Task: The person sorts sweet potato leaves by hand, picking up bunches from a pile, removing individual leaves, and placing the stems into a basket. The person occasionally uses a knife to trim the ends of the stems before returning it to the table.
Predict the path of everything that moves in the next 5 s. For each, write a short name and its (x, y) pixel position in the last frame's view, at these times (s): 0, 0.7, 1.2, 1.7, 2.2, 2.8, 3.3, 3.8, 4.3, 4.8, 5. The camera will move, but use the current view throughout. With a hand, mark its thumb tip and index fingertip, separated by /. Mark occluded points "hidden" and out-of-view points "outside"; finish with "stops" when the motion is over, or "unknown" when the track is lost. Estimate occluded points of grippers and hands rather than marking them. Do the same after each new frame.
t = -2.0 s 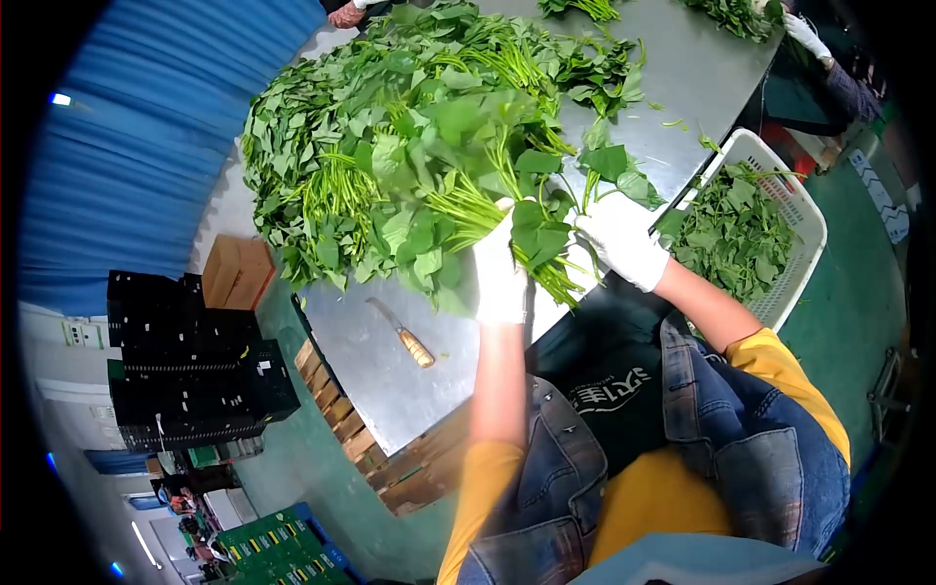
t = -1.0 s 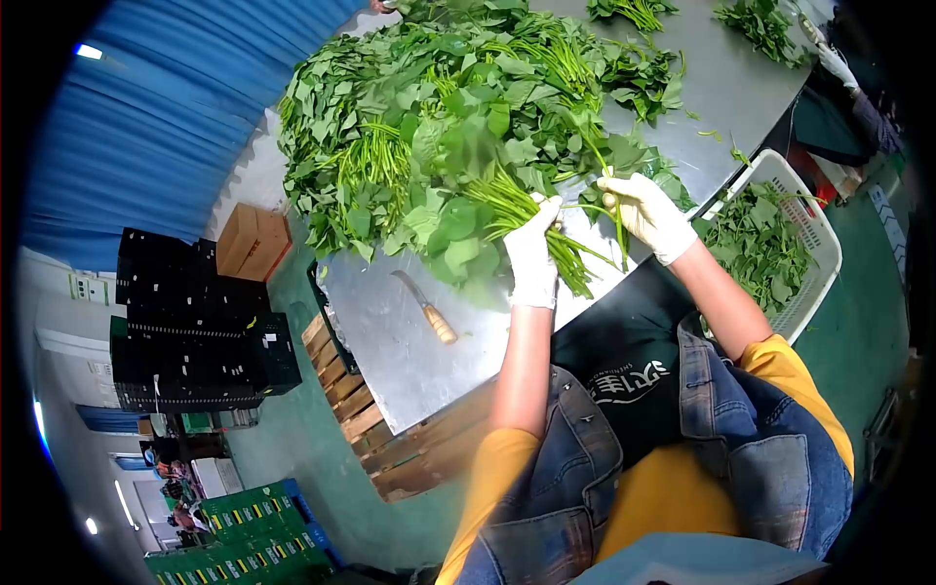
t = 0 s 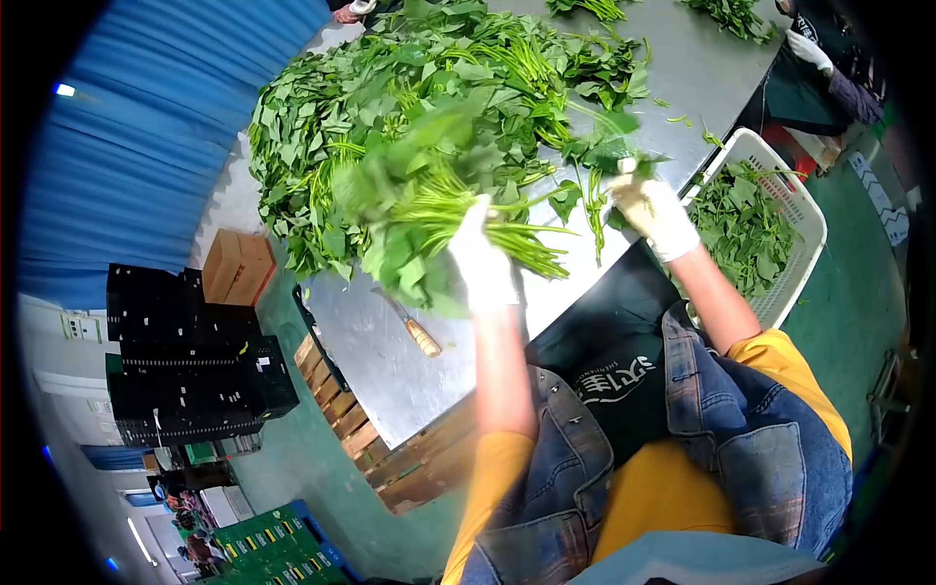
bunch of sweet potato stems: (446, 208) (476, 199) (464, 188) (504, 193) (521, 193) (512, 192) (534, 201) (555, 211) (454, 225) (454, 227) (496, 201)
leafy sweet potato stem: (505, 209) (535, 206) hidden hidden hidden hidden hidden hidden hidden hidden hidden
leafy sweet potato stem: (594, 190) (594, 190) (594, 190) (594, 190) (594, 190) (594, 190) (594, 190) (594, 190) (594, 190) (637, 158) (598, 151)
left hand: (494, 212)/(491, 208) (540, 216)/(534, 209) (521, 199)/(518, 198) (568, 205)/(543, 187) (577, 213)/(566, 202) (566, 221)/(553, 199) (581, 232)/(581, 218) (601, 227)/(607, 221) (477, 219)/(474, 209) (491, 221)/(496, 222) (551, 202)/(543, 197)
right hand: (617, 194)/(618, 176) (597, 226)/(596, 220) (770, 190)/(773, 166) (534, 194)/(538, 167) (563, 179)/(560, 157) (546, 192)/(545, 178) (574, 220)/(564, 208) (595, 226)/(595, 217) (621, 220)/(622, 216) (634, 199)/(627, 213) (610, 216)/(607, 221)

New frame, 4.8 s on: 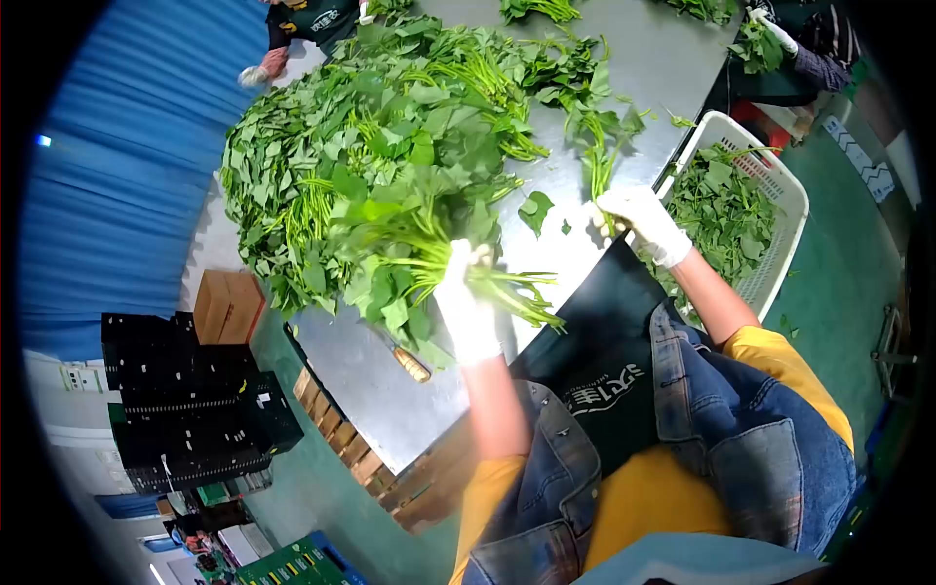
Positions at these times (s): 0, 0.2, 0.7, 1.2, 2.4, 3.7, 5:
bunch of sweet potato stems: (424, 256) (462, 226) (469, 204) (478, 201) (364, 319) (413, 253) (433, 253)
leafy sweet potato stem: (600, 164) (559, 163) (517, 179) hidden hidden hidden hidden
leafy sweet potato stem: hidden hidden hidden hidden (507, 134) (525, 192) (525, 197)
left hand: (460, 246)/(466, 246) (517, 220)/(509, 215) (531, 213)/(516, 202) (544, 226)/(534, 216) (419, 282)/(393, 270) (466, 266)/(460, 253) (483, 248)/(481, 241)
right hand: (602, 205)/(596, 221) (579, 226)/(576, 231) (574, 229)/(563, 203) (539, 210)/(523, 203) (542, 155)/(541, 141) (564, 227)/(564, 226) (568, 231)/(564, 224)

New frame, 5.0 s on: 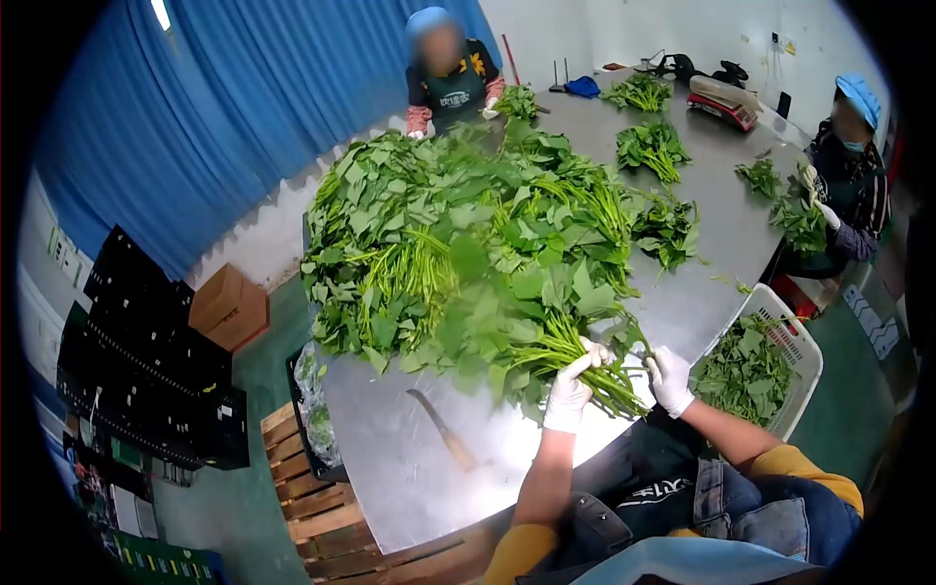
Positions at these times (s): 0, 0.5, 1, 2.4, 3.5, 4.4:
bunch of sweet potato stems: (541, 348) (553, 342) (557, 338) (556, 343) (537, 347) (576, 349)
leafy sweet potato stem: (622, 325) (622, 325) (624, 332) (617, 334) (627, 256) (630, 329)
left hand: (590, 357)/(589, 350) (592, 360)/(591, 349) (594, 362)/(587, 356) (590, 360)/(588, 355) (577, 352)/(571, 344) (637, 354)/(630, 347)
right hand: (650, 362)/(648, 355) (649, 360)/(645, 352) (649, 359)/(648, 355) (647, 362)/(642, 354) (646, 310)/(627, 320) (670, 368)/(663, 363)

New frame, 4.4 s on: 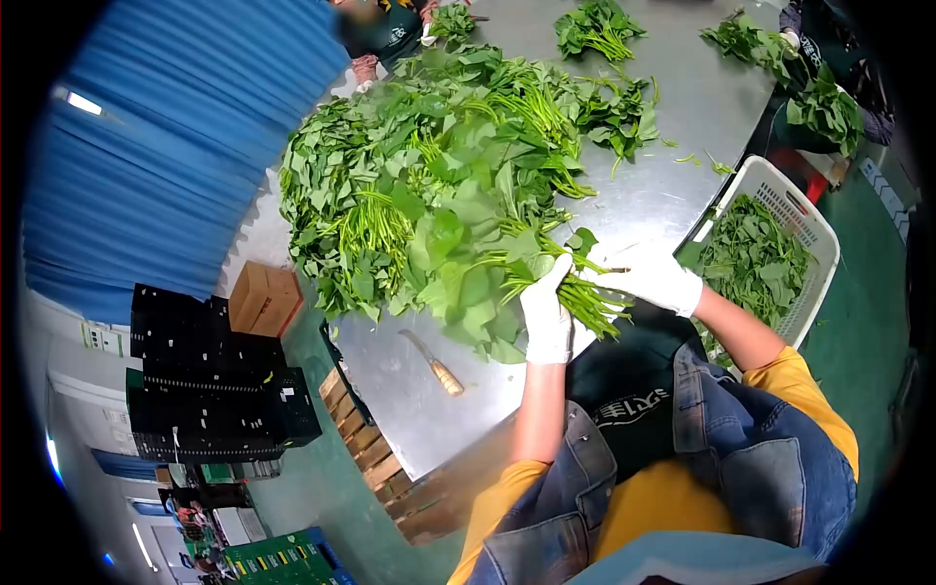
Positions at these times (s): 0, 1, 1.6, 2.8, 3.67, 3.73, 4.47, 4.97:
bunch of sweet potato stems: (505, 275) (467, 278) (464, 292) (515, 246) (511, 232) (512, 232) (521, 234) (479, 254)
leafy sweet potato stem: hidden hidden (579, 119) (571, 227) (581, 216) (582, 215) hidden hidden
left hand: (573, 268)/(565, 262) (513, 272)/(500, 256) (492, 283)/(486, 275) (568, 257)/(565, 249) (569, 248)/(557, 237) (573, 247)/(561, 237) (577, 243)/(569, 239) (515, 248)/(511, 237)
right hand: (603, 283)/(599, 278) (700, 165)/(680, 143) (598, 177)/(589, 174) (589, 284)/(602, 292) (593, 276)/(600, 264) (594, 279)/(602, 265) (620, 214)/(609, 216) (750, 277)/(756, 262)

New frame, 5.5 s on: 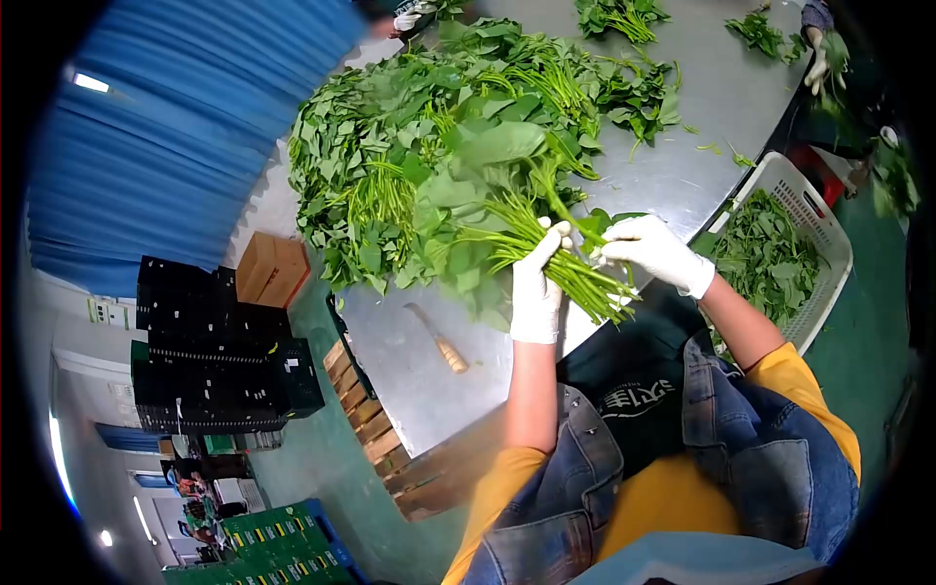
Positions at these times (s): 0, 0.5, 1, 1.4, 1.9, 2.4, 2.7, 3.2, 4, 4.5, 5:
bunch of sweet potato stems: (512, 234) (517, 230) (470, 260) (455, 280) (487, 261) (495, 243) (497, 241) (489, 242) (527, 246) (475, 259) (407, 324)
leafy sweet potato stem: hidden hidden (568, 148) (564, 147) (573, 133) (530, 222) hidden hidden hidden hidden hidden
left hand: (554, 236)/(549, 223) (559, 244)/(554, 222) (499, 255)/(493, 242) (496, 272)/(484, 256) (533, 249)/(522, 235) (538, 240)/(531, 227) (552, 243)/(541, 232) (527, 232)/(524, 222) (575, 242)/(564, 229) (503, 254)/(507, 243) (421, 313)/(422, 304)
right hand: (609, 252)/(606, 253) (602, 261)/(597, 256) (753, 163)/(707, 137) (584, 183)/(590, 167) (618, 220)/(603, 226) (614, 271)/(604, 264) (587, 256)/(577, 249) (813, 194)/(775, 136) (607, 230)/(618, 220) (716, 172)/(700, 162) (667, 191)/(670, 196)

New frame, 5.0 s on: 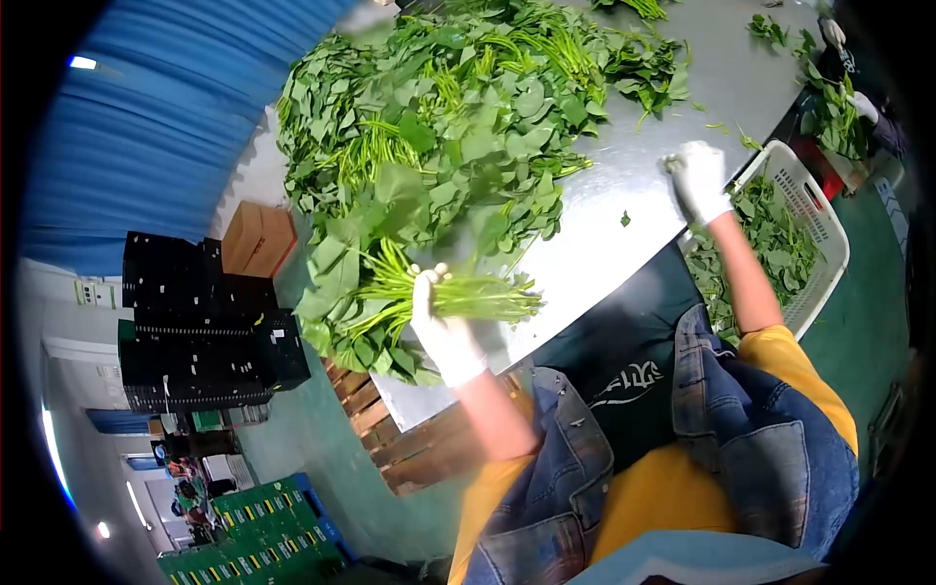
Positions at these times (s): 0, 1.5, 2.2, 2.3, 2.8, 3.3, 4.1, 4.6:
bunch of sweet potato stems: (402, 290) (453, 267) (459, 244) (467, 211) (483, 206) (492, 209) (380, 325) (424, 283)
leafy sweet potato stem: hidden outside (502, 93) (498, 127) (524, 188) hidden hidden hidden
leafy sweet potato stem: hidden hidden hidden hidden hidden hidden (483, 193) (597, 173)
left hand: (418, 278)/(418, 268) (484, 258)/(489, 247) (506, 228)/(498, 215) (520, 203)/(508, 192) (551, 203)/(533, 191) (549, 203)/(542, 192) (399, 308)/(400, 305) (454, 268)/(452, 262)
right hand: (674, 164)/(677, 170) (547, 10)/(531, 19) (572, 143)/(556, 140) (586, 173)/(572, 160) (598, 229)/(587, 212) (711, 187)/(698, 183) (505, 227)/(497, 220) (650, 159)/(635, 127)

